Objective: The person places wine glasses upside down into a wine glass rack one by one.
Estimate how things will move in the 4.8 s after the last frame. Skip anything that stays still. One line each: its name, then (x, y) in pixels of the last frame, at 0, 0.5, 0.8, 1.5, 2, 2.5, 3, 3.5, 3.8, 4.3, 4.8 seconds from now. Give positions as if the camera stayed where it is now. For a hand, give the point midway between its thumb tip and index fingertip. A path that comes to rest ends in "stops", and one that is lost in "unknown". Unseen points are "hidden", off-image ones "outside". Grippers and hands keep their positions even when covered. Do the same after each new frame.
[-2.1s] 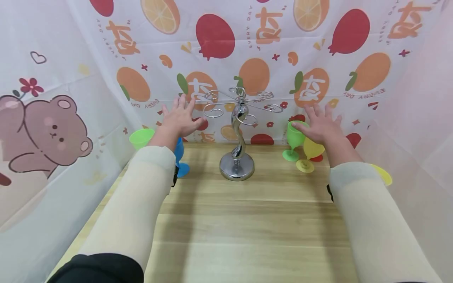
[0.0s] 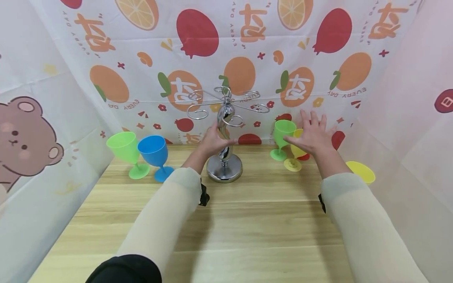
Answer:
yellow plastic wine glass: (361, 173) (361, 173) (361, 173) (361, 173) (361, 173) (361, 173) (340, 186) (321, 185) (301, 182) (276, 189) (262, 190)
left hand: (220, 130) (219, 140) (219, 141) (218, 144) (218, 146) (219, 152) (222, 152) (221, 153) (221, 154) (219, 156) (216, 152)
right hand: (282, 123) (298, 128) (312, 136) (327, 161) (325, 169) (324, 170) (327, 169) (320, 166) (310, 163) (289, 164) (276, 163)

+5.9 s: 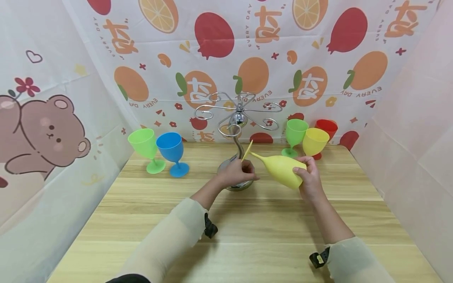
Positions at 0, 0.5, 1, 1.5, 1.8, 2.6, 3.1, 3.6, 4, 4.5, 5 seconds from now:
yellow plastic wine glass: (279, 168) (273, 170) (269, 170) (267, 169) (264, 169) (261, 166) (255, 160) (252, 157) (250, 155) (245, 151) (242, 148)
left hand: (244, 177) (259, 173) (257, 171) (255, 172) (255, 172) (251, 169) (244, 162) (241, 161) (240, 158) (235, 151) (231, 146)
right hand: (285, 165) (278, 170) (271, 171) (262, 171) (254, 173) (248, 169) (242, 161) (238, 160) (237, 157) (233, 154) (230, 149)

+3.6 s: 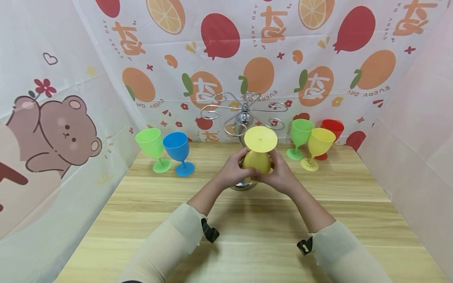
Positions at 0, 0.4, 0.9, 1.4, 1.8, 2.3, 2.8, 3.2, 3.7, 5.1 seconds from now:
yellow plastic wine glass: (258, 157) (256, 154) (251, 151) (247, 148) (244, 146) (239, 145) (237, 146) (235, 149) (235, 151) (240, 153)
left hand: (247, 160) (245, 157) (241, 151) (236, 146) (232, 144) (227, 143) (223, 144) (223, 146) (223, 149) (229, 150)
right hand: (244, 159) (242, 157) (239, 153) (236, 149) (231, 145) (226, 145) (223, 147) (221, 150) (221, 153) (229, 152)

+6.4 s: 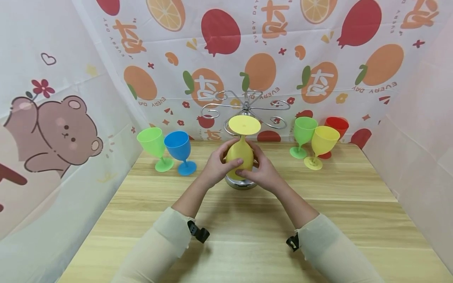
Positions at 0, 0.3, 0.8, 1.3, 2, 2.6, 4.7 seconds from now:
left hand: (230, 148) (230, 150) (229, 149) (218, 139) (226, 137) (232, 143) (231, 144)
right hand: (230, 155) (229, 155) (228, 156) (229, 156) (234, 156) (259, 141) (303, 133)

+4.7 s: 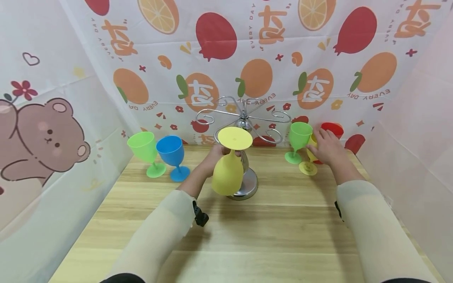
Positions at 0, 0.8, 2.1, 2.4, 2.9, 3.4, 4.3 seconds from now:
yellow plastic wine glass: (312, 152) (316, 153) (321, 159) (321, 155) (311, 157) (322, 156) (318, 153)
left hand: (227, 149) (216, 159) (216, 165) (217, 166) (217, 166) (216, 166) (249, 197)
right hand: (299, 139) (305, 140) (306, 148) (310, 144) (315, 150) (330, 152) (325, 161)

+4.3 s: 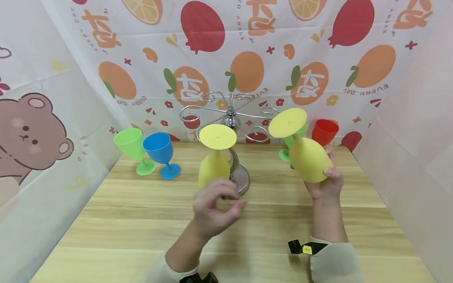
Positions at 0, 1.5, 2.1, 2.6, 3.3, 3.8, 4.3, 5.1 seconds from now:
yellow plastic wine glass: (306, 153) (277, 153) (277, 154) (272, 150) (260, 151) (257, 152) (258, 155) (261, 158)
left hand: (228, 199) (256, 165) (255, 163) (252, 159) (245, 157) (244, 159) (245, 162) (247, 166)
right hand: (314, 161) (271, 164) (271, 161) (267, 158) (259, 159) (257, 162) (258, 163) (259, 166)

